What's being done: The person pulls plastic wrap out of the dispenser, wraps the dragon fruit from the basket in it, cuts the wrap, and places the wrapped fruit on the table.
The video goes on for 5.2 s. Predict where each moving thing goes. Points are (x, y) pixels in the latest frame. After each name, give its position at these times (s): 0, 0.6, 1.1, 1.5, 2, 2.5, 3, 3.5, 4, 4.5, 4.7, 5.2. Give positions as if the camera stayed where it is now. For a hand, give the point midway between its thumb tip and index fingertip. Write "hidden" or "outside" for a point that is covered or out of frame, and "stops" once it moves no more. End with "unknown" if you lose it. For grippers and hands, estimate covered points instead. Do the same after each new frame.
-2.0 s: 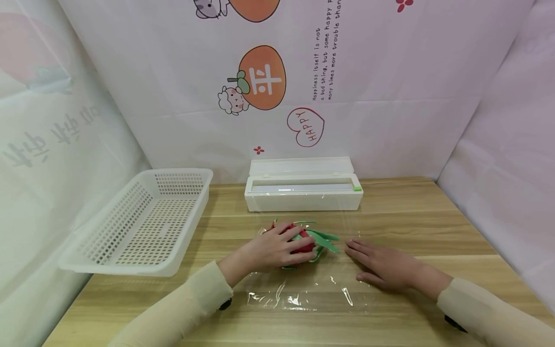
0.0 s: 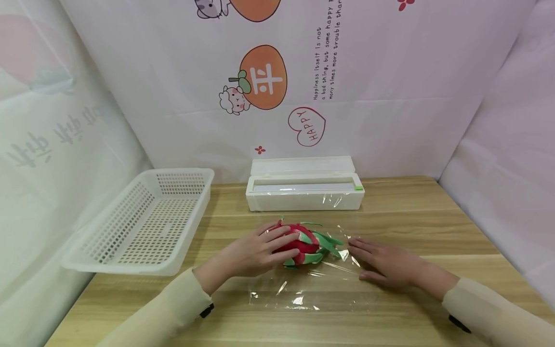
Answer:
left hand: (294, 257) (281, 264) (273, 277) (270, 290) (269, 301) (265, 303) (265, 300) (263, 297) (262, 294) (263, 284) (262, 280) (262, 269)
right hand: (360, 261) (362, 262) (367, 269) (366, 286) (368, 304) (367, 307) (366, 304) (367, 301) (369, 298) (368, 294) (368, 291) (370, 271)

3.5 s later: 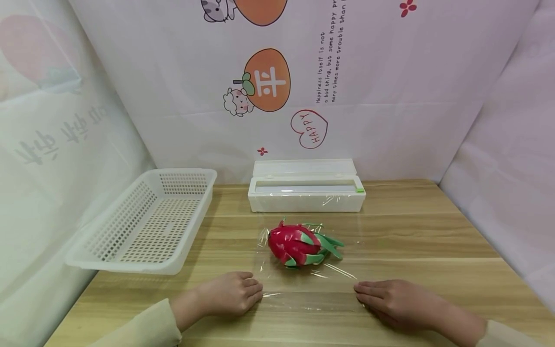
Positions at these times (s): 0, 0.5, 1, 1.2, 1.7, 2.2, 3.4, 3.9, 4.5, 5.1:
clear plastic wrap sheet: (310, 260) (309, 259) (310, 258) (310, 256) (310, 251) (309, 244) (306, 238) (305, 237) stops
left hand: (264, 297) (264, 294) (264, 284) (264, 280) (264, 269) (262, 259) (261, 243) (261, 243) (266, 236) (279, 226)
right hand: (368, 302) (370, 299) (369, 295) (369, 292) (371, 273) (367, 255) (350, 233) (340, 229) (333, 235) (334, 235)

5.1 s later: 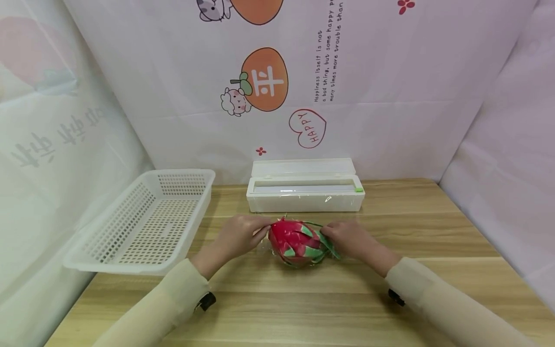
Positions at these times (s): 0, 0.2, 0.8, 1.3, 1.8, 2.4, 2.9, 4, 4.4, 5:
left hand: (277, 226) (280, 224) (278, 222) (278, 221) (276, 221) (278, 223) (280, 234) (282, 237) (283, 232) (284, 231)

